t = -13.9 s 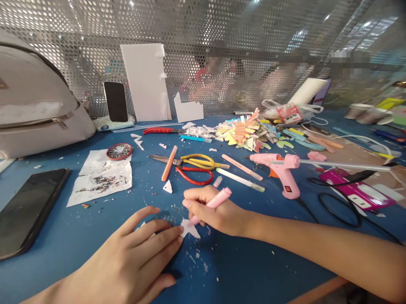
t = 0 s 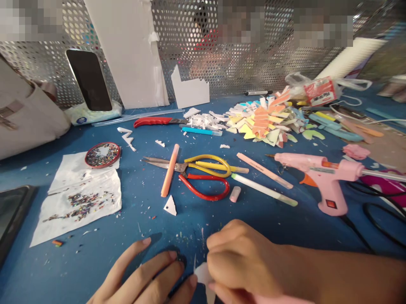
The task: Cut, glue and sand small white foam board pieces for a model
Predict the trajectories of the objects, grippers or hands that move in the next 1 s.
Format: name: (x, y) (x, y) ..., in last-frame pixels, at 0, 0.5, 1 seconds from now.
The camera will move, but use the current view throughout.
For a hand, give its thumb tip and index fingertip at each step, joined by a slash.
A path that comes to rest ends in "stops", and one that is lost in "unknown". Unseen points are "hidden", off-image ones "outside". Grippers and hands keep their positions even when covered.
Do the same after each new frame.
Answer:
pink marker pen: (260, 300) (266, 277) (257, 275)
right hand: (221, 272)/(247, 274) (218, 267)/(243, 271) (209, 257)/(234, 262)

